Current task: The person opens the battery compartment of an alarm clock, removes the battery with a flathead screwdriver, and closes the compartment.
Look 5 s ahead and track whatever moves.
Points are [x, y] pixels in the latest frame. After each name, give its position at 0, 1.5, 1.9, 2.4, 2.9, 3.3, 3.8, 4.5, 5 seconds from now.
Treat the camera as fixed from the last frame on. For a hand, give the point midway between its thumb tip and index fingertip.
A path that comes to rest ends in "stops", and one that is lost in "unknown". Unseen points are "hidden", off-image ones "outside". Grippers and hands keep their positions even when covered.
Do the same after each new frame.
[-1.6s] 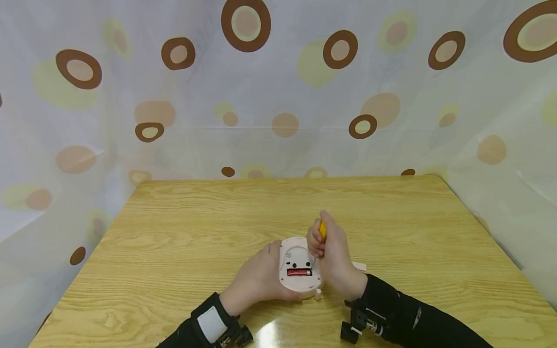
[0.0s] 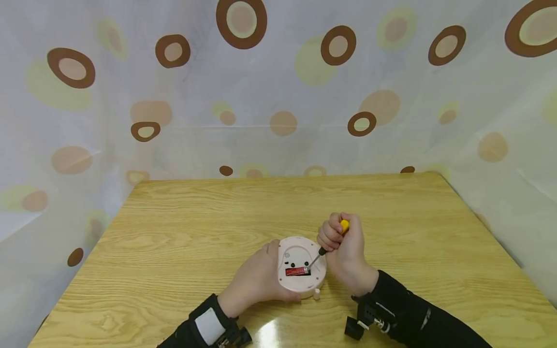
yellow-handled screwdriver: [327, 246] [306, 255] [304, 260] [308, 256] [329, 240] [364, 228] [390, 233] [399, 242] [390, 236]
right hand: [344, 222] [327, 226] [326, 228] [329, 226] [352, 211] [382, 200] [403, 203] [405, 210] [392, 208]

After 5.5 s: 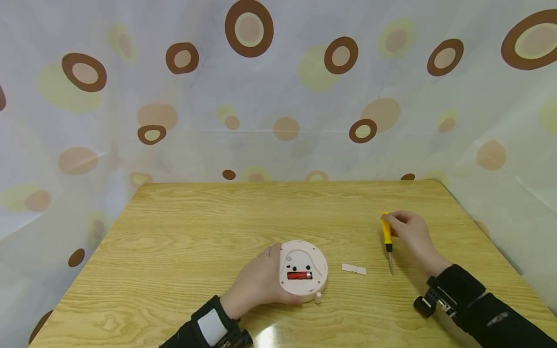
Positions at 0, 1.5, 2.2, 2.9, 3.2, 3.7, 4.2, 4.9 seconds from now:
yellow-handled screwdriver: [387, 241] [393, 252] [387, 247] stops
right hand: [384, 216] [387, 234] [379, 228] [347, 238] [335, 248] [319, 266] [313, 270] [312, 271]

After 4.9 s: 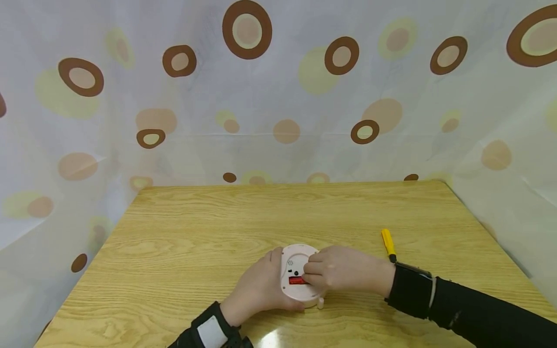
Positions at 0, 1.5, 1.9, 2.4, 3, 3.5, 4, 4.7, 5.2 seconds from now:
red AA battery: [299, 280] [296, 280] [297, 281] [297, 280] [314, 265] [337, 245] [353, 244] [358, 245] [361, 246]
right hand: [315, 275] [305, 282] [304, 278] [307, 274] [324, 259] [343, 244] [360, 243] [367, 246] [370, 249]

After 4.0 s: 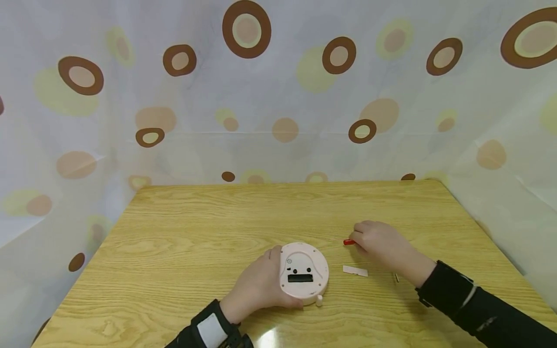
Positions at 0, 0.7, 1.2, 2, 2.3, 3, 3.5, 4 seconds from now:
red AA battery: [351, 242] [356, 242] [359, 244] stops
right hand: [358, 241] [365, 244] [368, 246] [369, 246] [370, 246] [370, 247] [367, 249] [354, 266]

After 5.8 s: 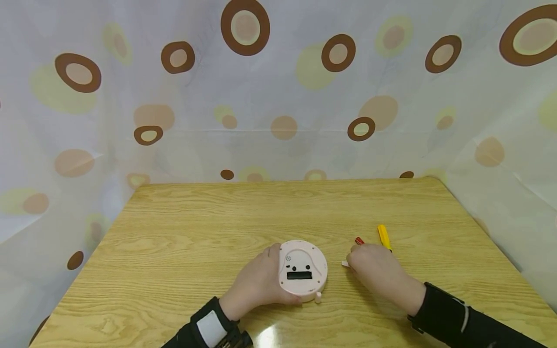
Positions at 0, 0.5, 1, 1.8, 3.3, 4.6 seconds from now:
pale pink battery cover: [346, 264] [345, 263] [336, 253] [309, 255] [293, 275] [291, 273]
right hand: [358, 264] [356, 263] [350, 252] [322, 249] [310, 275] [306, 274]

